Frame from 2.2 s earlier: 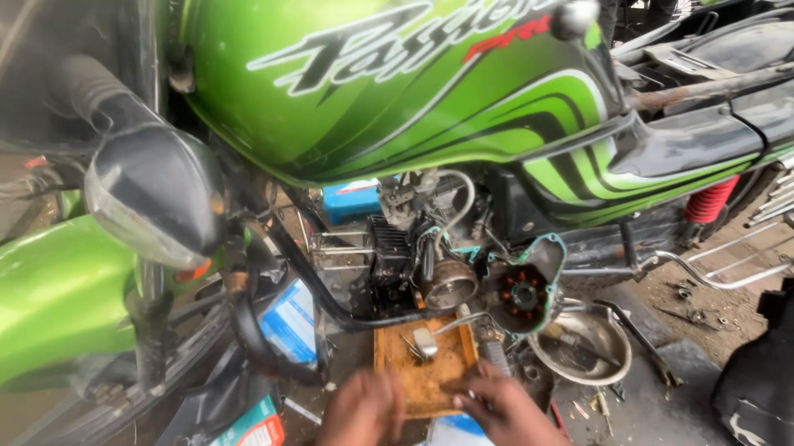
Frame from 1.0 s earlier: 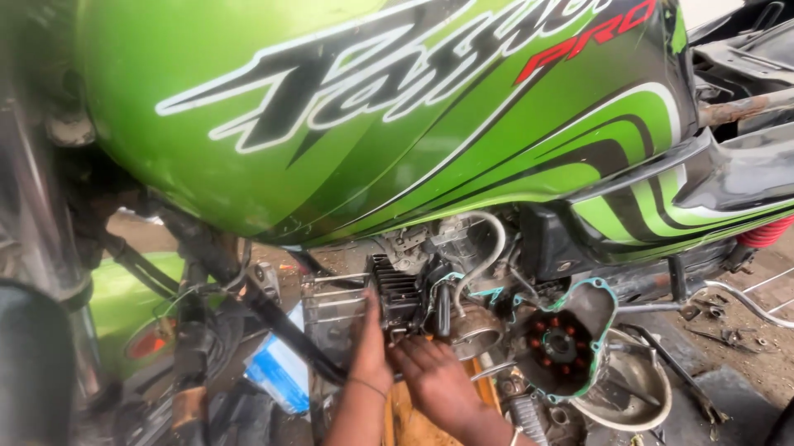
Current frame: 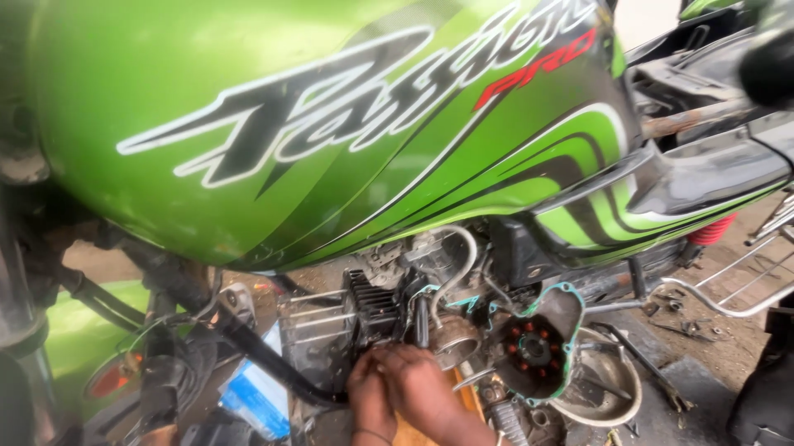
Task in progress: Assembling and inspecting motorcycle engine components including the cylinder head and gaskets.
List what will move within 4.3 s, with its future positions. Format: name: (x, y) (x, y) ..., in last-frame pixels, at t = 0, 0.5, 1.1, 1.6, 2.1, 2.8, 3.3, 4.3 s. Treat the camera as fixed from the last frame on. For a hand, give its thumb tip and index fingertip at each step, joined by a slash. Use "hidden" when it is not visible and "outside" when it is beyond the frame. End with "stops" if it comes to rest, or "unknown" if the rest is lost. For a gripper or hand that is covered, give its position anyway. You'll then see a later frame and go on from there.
thin metal timing chain: hidden (354, 355) (358, 340) (358, 347) (351, 338) (353, 336) (355, 336) (370, 342)
left hand: (383, 359)/(385, 347) (335, 360)/(343, 362) (340, 351)/(347, 360) (335, 358)/(333, 357) unknown
right hand: (389, 374)/(377, 353) (369, 351)/(361, 348) (361, 340)/(359, 349) (361, 346)/(357, 354) (363, 336)/(358, 338) (364, 335)/(357, 339) (361, 330)/(356, 342) (437, 360)/(437, 344)

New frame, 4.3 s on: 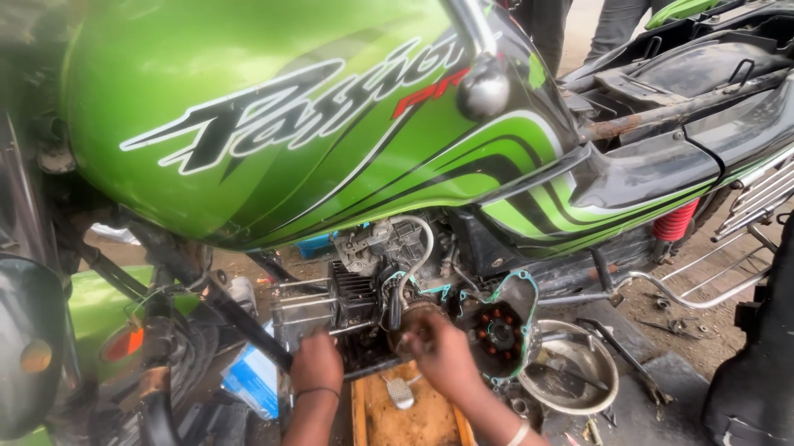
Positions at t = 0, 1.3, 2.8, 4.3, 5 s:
thin metal timing chain: (349, 330) (347, 324) (345, 327) (324, 333) (326, 331)
round metal flywheel rotor: (419, 325) (414, 308) (409, 311) (384, 327) (374, 331)
left hand: (328, 340)/(327, 340) (326, 324)/(331, 332) (319, 319)/(332, 328) (298, 324)/(307, 337) (303, 326)/(308, 336)
right hand: (404, 343)/(406, 329) (382, 298)/(403, 279) (385, 305)/(398, 286) (371, 316)/(388, 303) (350, 329)/(373, 310)

